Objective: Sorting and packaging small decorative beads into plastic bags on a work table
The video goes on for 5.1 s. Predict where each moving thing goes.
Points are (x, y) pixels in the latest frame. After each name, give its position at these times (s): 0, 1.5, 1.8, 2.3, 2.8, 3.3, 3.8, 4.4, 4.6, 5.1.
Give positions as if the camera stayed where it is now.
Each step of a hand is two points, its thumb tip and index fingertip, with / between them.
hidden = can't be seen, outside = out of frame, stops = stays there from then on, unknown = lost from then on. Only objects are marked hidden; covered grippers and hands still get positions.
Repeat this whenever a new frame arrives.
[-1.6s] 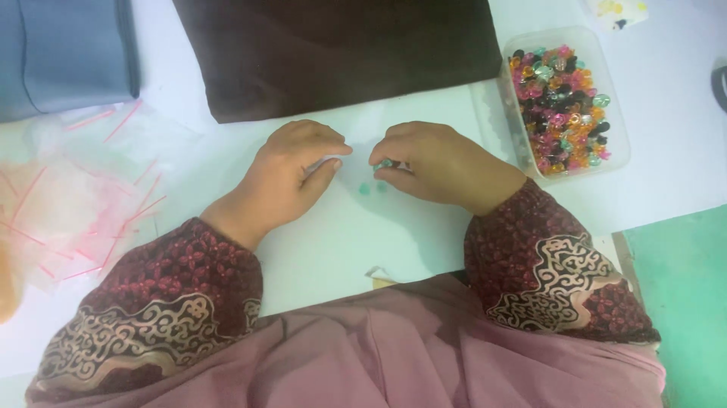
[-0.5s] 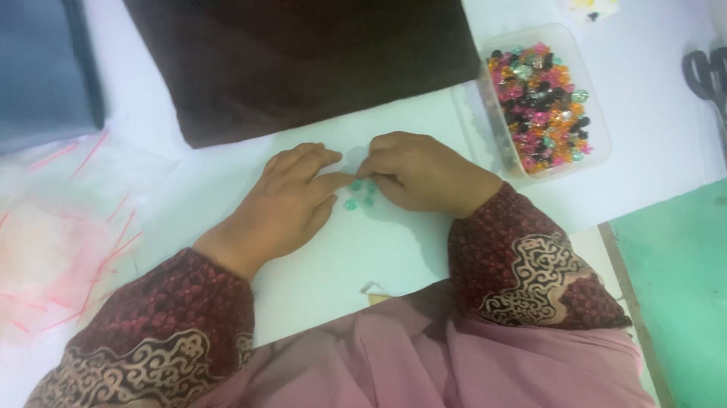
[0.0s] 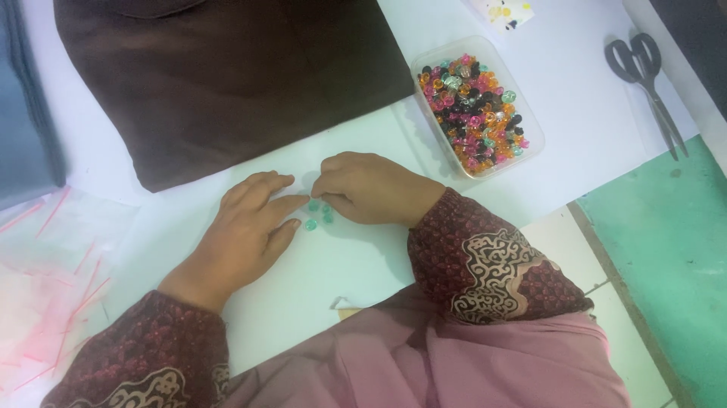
translucent teal bead: hidden hidden (461, 75) (449, 83) (436, 92) (282, 196) (294, 194) hidden hidden hidden
left hand: (291, 219)/(302, 201) (438, 220)/(449, 180) (394, 222)/(401, 187) (433, 173)/(444, 134) (367, 183)/(372, 153) (263, 184)/(268, 177) (281, 206)/(283, 201) (279, 216)/(284, 210) (292, 204)/(301, 194) (454, 166)/(462, 164)
right hand: (323, 190)/(324, 201) (446, 86)/(432, 75) (463, 82)/(457, 68) (454, 103)/(444, 90) (443, 99)/(430, 83) (288, 198)/(294, 198) (304, 176)/(290, 195) (338, 185)/(316, 204) (448, 136)/(426, 139) (528, 106)/(514, 90)

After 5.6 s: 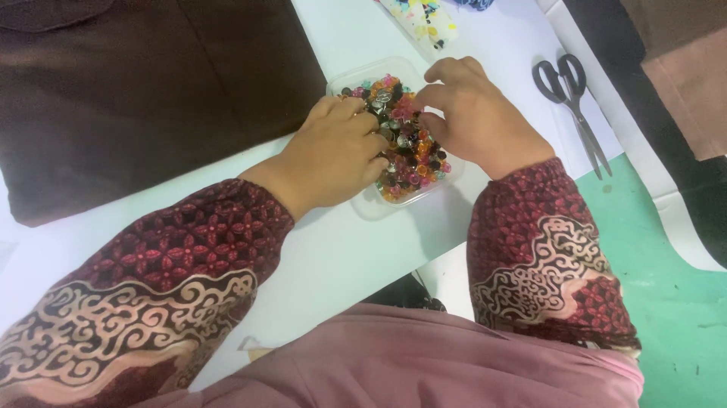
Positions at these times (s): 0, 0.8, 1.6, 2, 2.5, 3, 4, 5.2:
translucent teal bead: hidden hidden (394, 169) (379, 174) (179, 234) (177, 243) hidden hidden
translucent teal bead: hidden hidden hidden hidden (258, 212) (217, 219) hidden hidden
left hand: (385, 154)/(374, 153) (402, 160)/(418, 146) (395, 170)/(387, 167) (380, 179)/(374, 171) (181, 238)/(177, 235) (176, 241)/(179, 240) (165, 241)/(182, 245) (161, 243)/(183, 245)
right hand: (424, 116)/(413, 110) (421, 137)/(418, 129) (444, 162)/(435, 158) (430, 162)/(427, 157) (264, 217)/(264, 212) (225, 216)/(211, 221) (230, 210)/(216, 221) (235, 221)/(217, 228)

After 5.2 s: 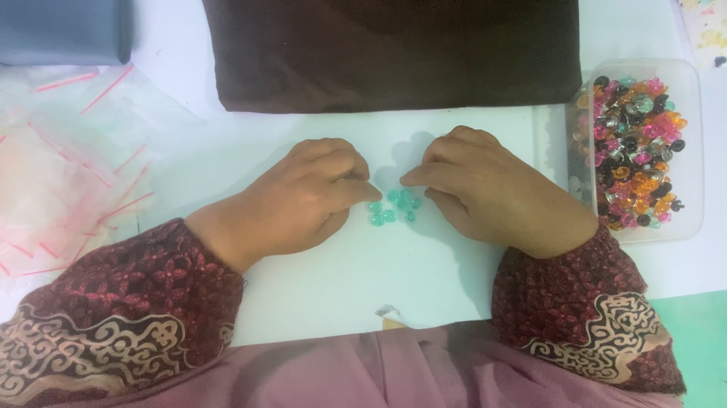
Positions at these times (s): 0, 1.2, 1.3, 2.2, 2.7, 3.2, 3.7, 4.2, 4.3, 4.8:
translucent teal bead: hidden hidden hidden hidden hidden hidden (646, 191) (564, 196) (559, 209) (495, 216)
left hand: (351, 185)/(376, 198) (377, 228)/(401, 192) (387, 236)/(410, 203) (598, 245)/(597, 215) (618, 247)/(586, 217) (710, 206)/(706, 203) (635, 191)/(625, 174) (554, 202)/(558, 184) (548, 216)/(547, 199) (489, 220)/(493, 203)
right hand: (425, 189)/(406, 189) (469, 197)/(448, 202) (539, 196)/(514, 191) (694, 198)/(652, 187) (674, 225)/(655, 236) (705, 214)/(712, 214) (619, 211)/(622, 194) (605, 201)/(592, 190) (604, 196)/(590, 184) (611, 204)/(595, 189)

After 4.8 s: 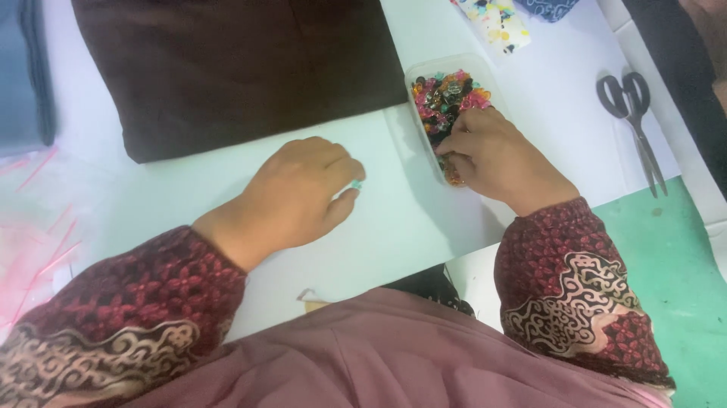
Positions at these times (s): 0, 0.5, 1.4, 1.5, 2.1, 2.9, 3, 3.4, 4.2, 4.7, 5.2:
translucent teal bead: (356, 185) (262, 220) (242, 202) (242, 186) (253, 202) (253, 200) hidden hidden hidden hidden hidden
translucent teal bead: hidden hidden (353, 169) (296, 182) (263, 189) hidden hidden hidden hidden hidden hidden
left hand: (352, 188)/(357, 177) (257, 224)/(264, 212) (241, 204)/(243, 197) (242, 190)/(245, 181) (255, 208)/(254, 201) (239, 198)/(264, 184) (246, 201)/(270, 185) (249, 204)/(272, 197) (251, 210)/(265, 196) (251, 212)/(263, 207) (273, 255)/(286, 215)
right hand: (454, 160)/(443, 153) (450, 161)/(442, 155) (361, 171)/(353, 166) (303, 190)/(295, 182) (280, 189)/(266, 188) (310, 186)/(288, 186) (310, 189)/(288, 186) (316, 209)/(290, 187) (314, 202)/(289, 190) (317, 213)/(290, 187) (304, 205)/(295, 191)

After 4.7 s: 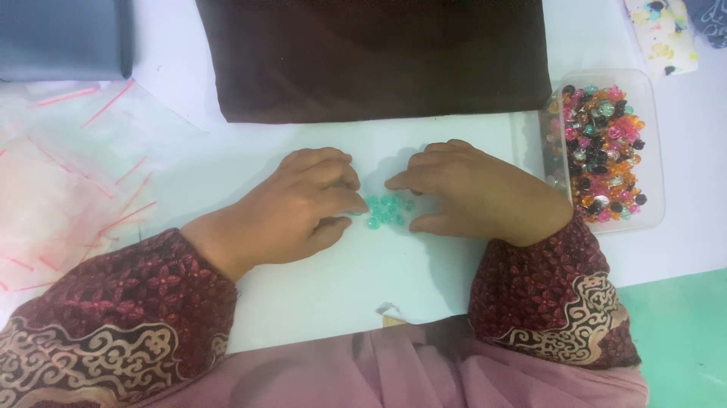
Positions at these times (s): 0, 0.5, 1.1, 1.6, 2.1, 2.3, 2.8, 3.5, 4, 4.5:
left hand: (346, 215)/(363, 213) (361, 268)/(386, 227) (356, 228)/(368, 194) (359, 230)/(374, 193) (353, 237)/(370, 189) (355, 235)/(371, 188) (429, 268)/(450, 219) (547, 279)/(544, 227) (445, 248)/(469, 185) (407, 372)/(444, 322)
right hand: (415, 229)/(389, 191) (404, 217)/(396, 197) (405, 183)/(390, 186) (406, 189)/(391, 194) (406, 188)/(388, 190) (398, 181)/(389, 187) (640, 148)/(633, 131) (619, 175)/(620, 153) (601, 198)/(598, 173) (472, 313)/(477, 301)

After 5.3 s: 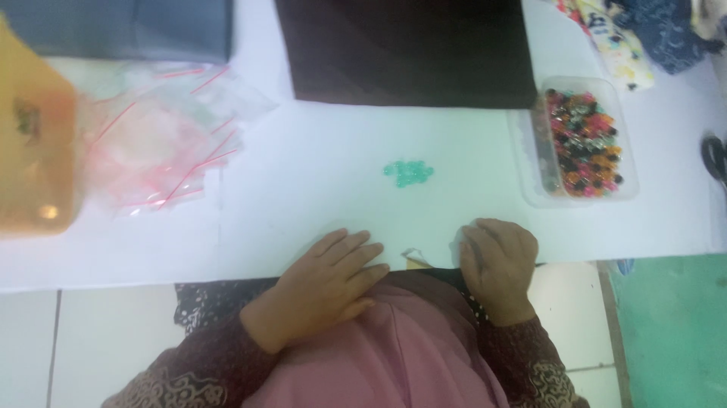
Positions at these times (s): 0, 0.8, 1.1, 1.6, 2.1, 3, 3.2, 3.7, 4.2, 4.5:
small clear zip bag: hidden (226, 107) (223, 104) (293, 131) (400, 58) (415, 99) (412, 100) (404, 100) (411, 107) (409, 101)
left hand: (373, 304)/(385, 269) (254, 270)/(251, 238) (259, 254)/(246, 211) (314, 215)/(324, 178) (387, 81)/(393, 82) (405, 106)/(402, 112) (402, 108)/(397, 116) (390, 108)/(390, 118) (402, 116)/(400, 124) (397, 110)/(396, 119)
right hand: (466, 238)/(465, 232) (304, 183)/(298, 175) (258, 133)/(256, 123) (320, 127)/(304, 123) (435, 87)/(429, 81) (413, 107)/(426, 109) (415, 106)/(421, 109) (423, 103)/(425, 95) (414, 108)/(421, 110) (417, 102)/(422, 106)

